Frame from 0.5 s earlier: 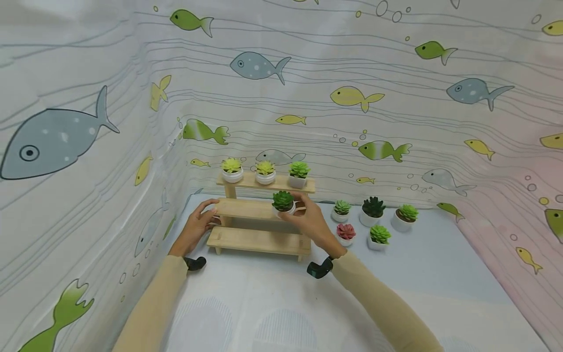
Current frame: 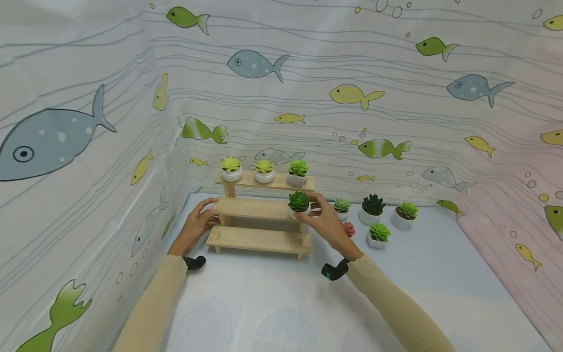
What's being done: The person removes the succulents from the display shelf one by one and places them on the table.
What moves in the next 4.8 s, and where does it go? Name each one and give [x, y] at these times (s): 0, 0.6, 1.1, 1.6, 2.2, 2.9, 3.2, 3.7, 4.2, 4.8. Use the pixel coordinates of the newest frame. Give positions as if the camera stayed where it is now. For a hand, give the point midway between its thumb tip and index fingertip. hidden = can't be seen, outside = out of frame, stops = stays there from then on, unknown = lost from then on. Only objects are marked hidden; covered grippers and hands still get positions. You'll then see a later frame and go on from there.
small dark green succulent in white pot: [299, 204] [316, 209] [337, 218] [357, 223] [384, 228] [408, 231] [412, 234] [412, 238] stops
right hand: [295, 205] [311, 210] [332, 215] [353, 219] [380, 225] [404, 229] [410, 232] [411, 235] stops

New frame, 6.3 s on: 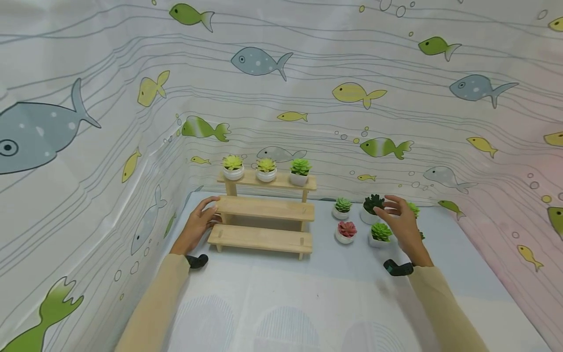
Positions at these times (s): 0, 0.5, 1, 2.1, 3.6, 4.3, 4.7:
bright green succulent in square white pot: [300, 172] [300, 172] [300, 172] [300, 172] [316, 180] [333, 195] [343, 204]
right hand: [377, 202] [351, 192] [323, 183] [300, 171] [316, 180] [334, 195] [342, 206]

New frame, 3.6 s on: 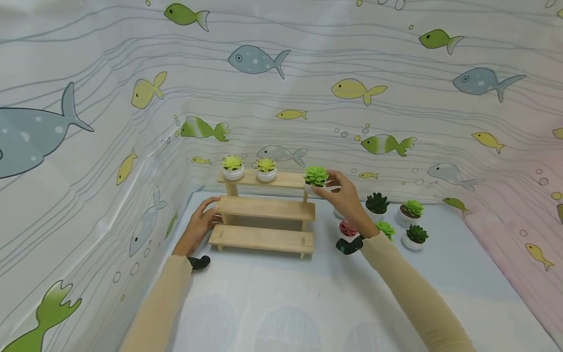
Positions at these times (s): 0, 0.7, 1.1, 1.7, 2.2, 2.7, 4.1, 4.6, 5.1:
bright green succulent in square white pot: [316, 179] [334, 194] [343, 203] [350, 221] [353, 235] [355, 247] [354, 261] stops
right hand: [315, 179] [333, 194] [342, 205] [350, 221] [352, 235] [355, 248] [353, 262] [354, 263] [367, 256]

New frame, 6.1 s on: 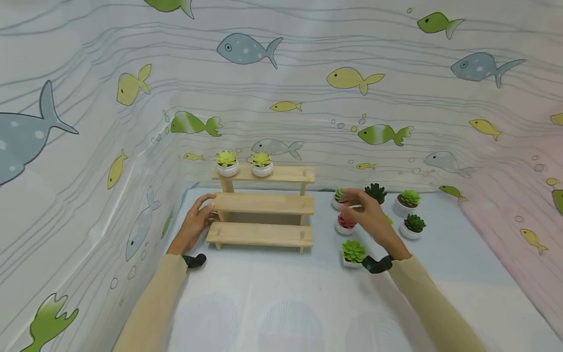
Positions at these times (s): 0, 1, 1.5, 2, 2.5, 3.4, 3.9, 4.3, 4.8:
yellow-green succulent in round white pot: [261, 164] [261, 164] [261, 164] [261, 164] [261, 165] [261, 164] [263, 165] [271, 165] [281, 166]
right hand: [338, 201] [290, 172] [274, 166] [265, 164] [260, 162] [255, 164] [257, 164] [264, 164] [275, 166]

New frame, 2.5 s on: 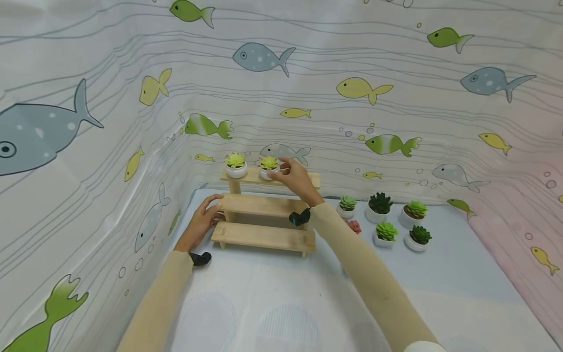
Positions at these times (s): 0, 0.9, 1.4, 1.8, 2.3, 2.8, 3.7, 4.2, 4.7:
yellow-green succulent in round white pot: [269, 168] [269, 168] [271, 168] [278, 169] [288, 169] [298, 175] [322, 193] [334, 201] [348, 211]
right hand: [268, 165] [264, 166] [265, 167] [272, 167] [283, 169] [294, 176] [318, 192] [330, 201] [344, 211]

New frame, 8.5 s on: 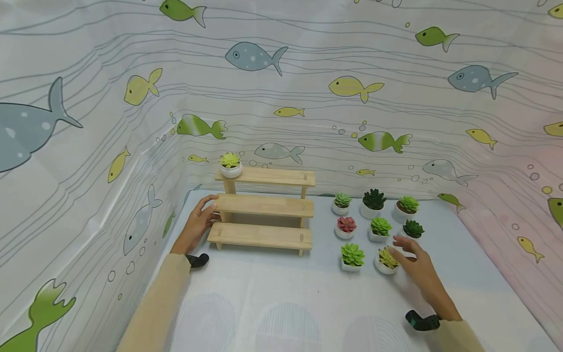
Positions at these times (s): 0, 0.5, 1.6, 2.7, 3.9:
right hand: [389, 243] [370, 219] [312, 182] [245, 169] [226, 164]

